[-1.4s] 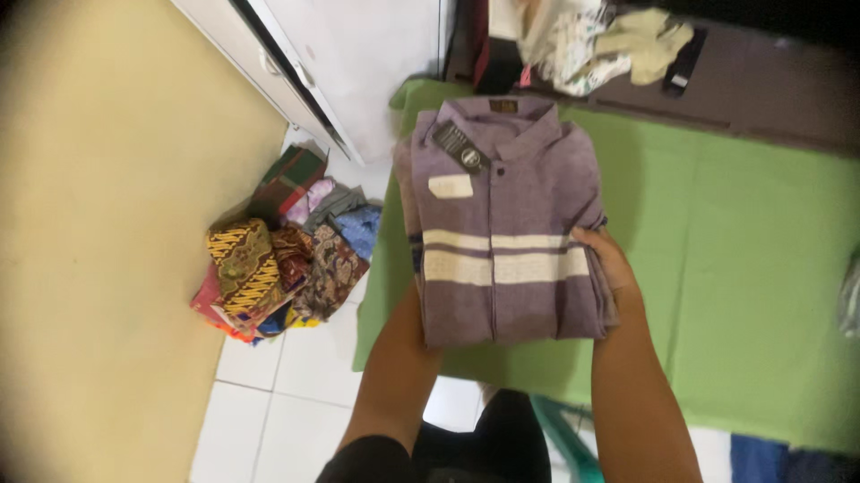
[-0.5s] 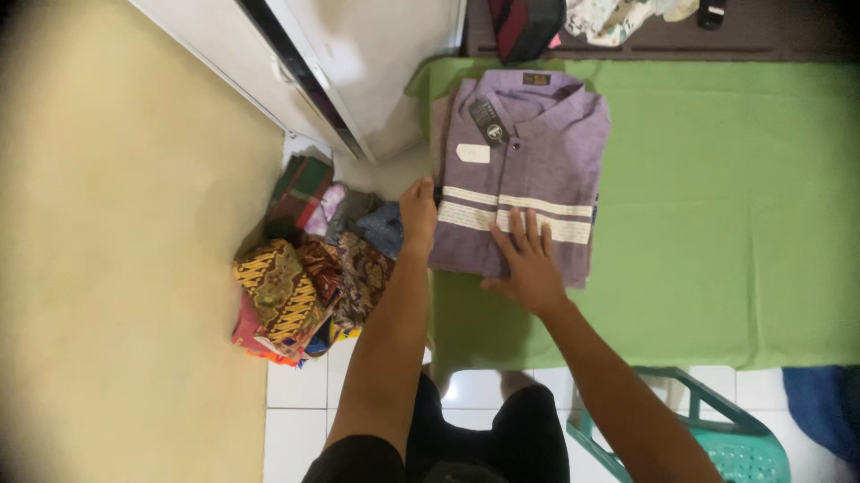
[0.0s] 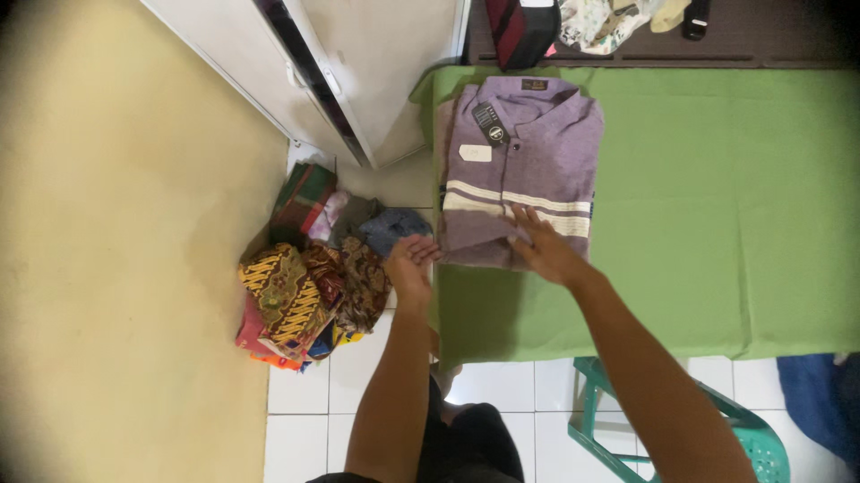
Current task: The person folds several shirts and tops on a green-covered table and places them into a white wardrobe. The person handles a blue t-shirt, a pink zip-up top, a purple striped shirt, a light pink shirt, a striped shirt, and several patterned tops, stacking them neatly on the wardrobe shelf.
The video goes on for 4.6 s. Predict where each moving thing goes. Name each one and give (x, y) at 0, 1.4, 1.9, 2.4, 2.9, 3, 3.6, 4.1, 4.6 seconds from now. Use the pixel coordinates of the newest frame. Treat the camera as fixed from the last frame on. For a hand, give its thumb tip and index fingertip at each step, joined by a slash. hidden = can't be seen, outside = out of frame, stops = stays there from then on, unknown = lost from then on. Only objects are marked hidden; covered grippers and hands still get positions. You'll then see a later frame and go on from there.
purple shirt with white stripes: (520, 172) (501, 211) (433, 177) (356, 78) outside outside outside outside outside
left hand: (403, 239)/(418, 238) (495, 163)/(518, 154) (406, 140)/(434, 127) (329, 42)/(363, 27) outside outside outside outside outside
right hand: (510, 241)/(509, 211) (477, 292)/(498, 232) (516, 244)/(483, 201) (415, 113)/(428, 75) outside outside outside outside outside

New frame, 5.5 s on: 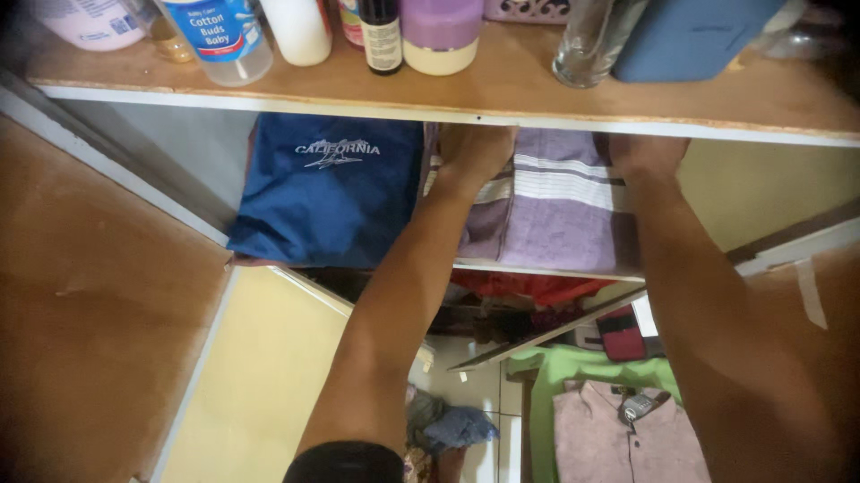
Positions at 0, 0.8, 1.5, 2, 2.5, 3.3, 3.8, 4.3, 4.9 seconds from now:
purple shirt with white stripes: (531, 188) (516, 216) stops
pink shirt with navy stripes: (625, 449) (625, 449) (625, 449) (625, 449) (625, 449) (636, 461) outside outside outside
left hand: (516, 120)/(507, 112) (532, 138)/(519, 103) (637, 418)/(625, 372) outside/(631, 471) outside outside outside outside outside
right hand: (618, 114)/(627, 104) (596, 156)/(617, 129) (643, 475)/(647, 440) outside outside outside outside outside outside

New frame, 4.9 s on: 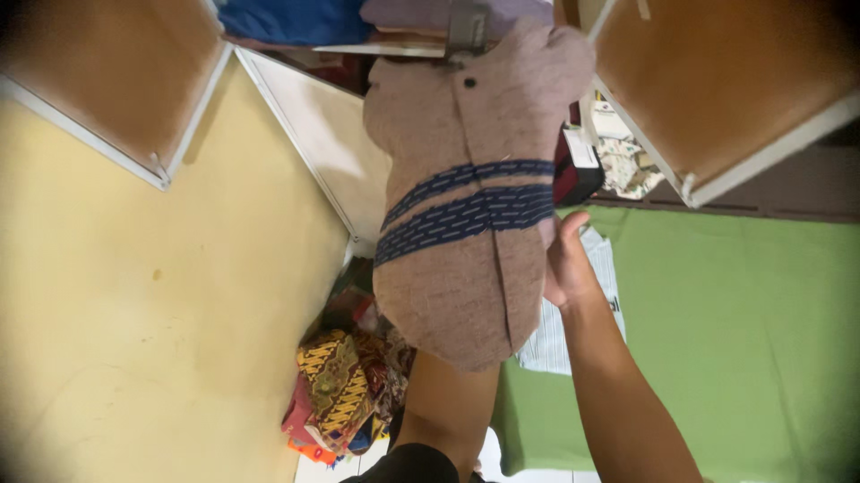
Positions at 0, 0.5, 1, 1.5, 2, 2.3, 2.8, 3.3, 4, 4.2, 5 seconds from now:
pink shirt with navy stripes: (470, 201) outside outside outside outside outside stops
light blue pinstriped shirt: (564, 309) (564, 309) (564, 309) (564, 309) (564, 309) (564, 309) (564, 309) (564, 309) (561, 291) (570, 315) (514, 228)
left hand: (481, 190)/(491, 169) outside outside outside (406, 15)/outside (416, 22)/outside (520, 172)/(526, 132) (515, 332)/(510, 300) (500, 356)/(511, 360) (534, 333)/(545, 329) (493, 240)/(497, 223)
right hand: (586, 214)/(514, 191) (553, 21)/(543, 13) outside outside (531, 18)/outside (528, 87)/(541, 47) (575, 276)/(586, 253) (574, 374)/(606, 372) (580, 348)/(577, 346) (595, 374)/(596, 363) (555, 341)/(562, 309)

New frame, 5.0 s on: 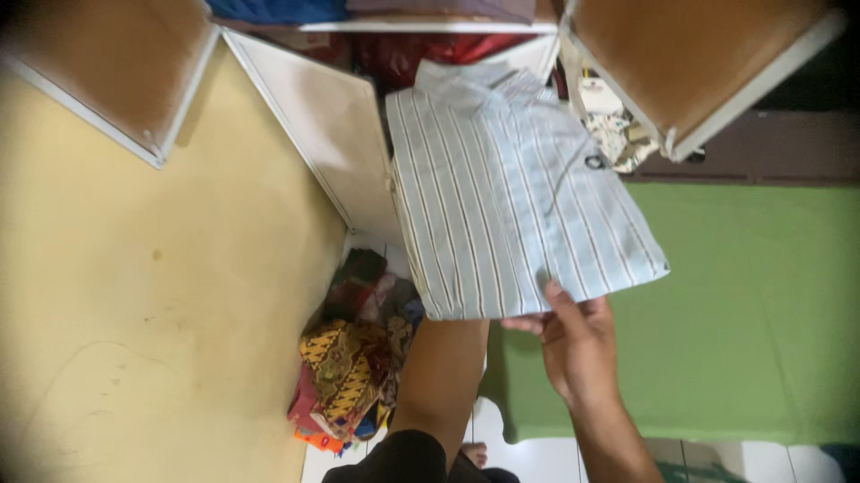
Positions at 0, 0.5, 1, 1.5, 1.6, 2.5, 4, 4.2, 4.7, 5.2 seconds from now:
light blue pinstriped shirt: (511, 199) (477, 8) outside outside outside outside outside hidden hidden hidden
left hand: (492, 213)/(494, 199) (443, 59)/(437, 45) outside outside outside outside (563, 230)/(549, 186) (597, 268)/(590, 224) (695, 360)/(694, 320) (767, 415)/(773, 374)
right hand: (555, 290)/(560, 263) (517, 19)/(522, 12) outside outside/(495, 3) outside/(492, 3) (462, 37)/outside (559, 266)/(581, 221) (594, 303)/(614, 261) (685, 389)/(710, 356) (754, 438)/(789, 406)

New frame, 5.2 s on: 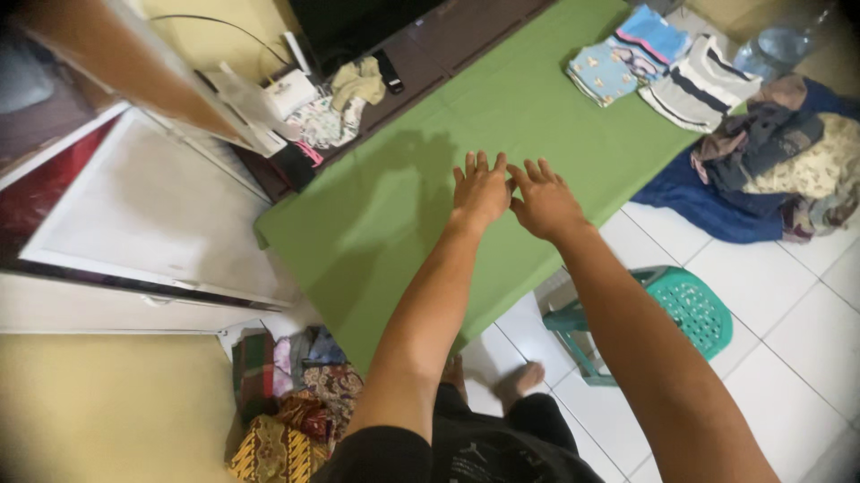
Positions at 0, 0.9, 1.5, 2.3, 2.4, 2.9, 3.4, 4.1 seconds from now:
pale blue teddy bear print garment: (602, 74) (602, 74) (602, 74) (602, 74) (602, 74) (633, 70) (627, 52) (593, 68)
left hand: (515, 182)/(500, 153) (633, 127)/(620, 97) (629, 124)/(625, 96) (608, 117)/(592, 118) (603, 115)/(594, 123) (605, 97)/(616, 112) (590, 109)/(609, 109) (558, 85)/(573, 89)
right hand: (513, 204)/(511, 165) (632, 141)/(632, 105) (628, 136)/(631, 101) (619, 130)/(633, 95) (619, 130)/(633, 93) (623, 122)/(635, 84) (635, 94)/(632, 75) (654, 99)/(672, 48)

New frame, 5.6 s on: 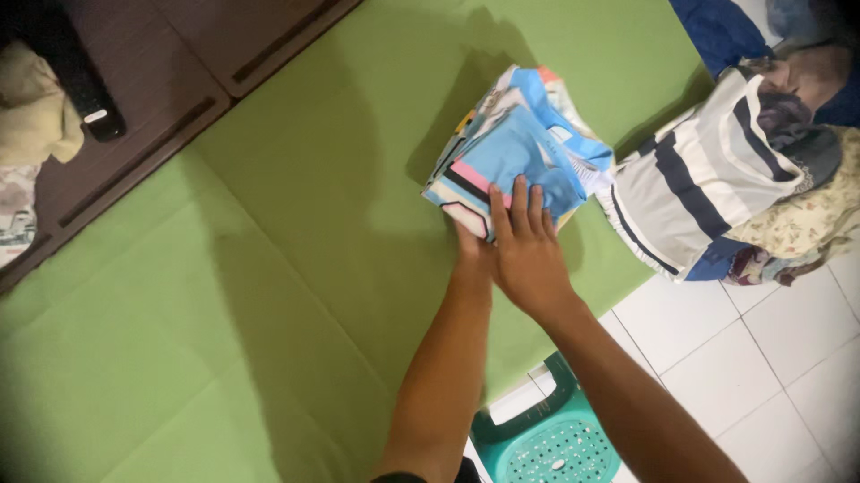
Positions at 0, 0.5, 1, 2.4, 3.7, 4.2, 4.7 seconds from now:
blue top with pink and black stripes: (517, 154) (511, 171) (514, 187) outside outside outside outside
white and grey top with navy stripe: (699, 177) (694, 171) (745, 164) outside outside (8, 383) (28, 368)
left hand: (459, 207)/(481, 171) (477, 189)/(468, 177) (460, 202)/(474, 191) outside/(268, 439) outside (49, 368)/(60, 343) (43, 404)/(55, 400)
right hand: (490, 245)/(500, 188) (610, 239)/(649, 186) (762, 186)/(751, 177) outside outside outside (48, 422)/(39, 374)

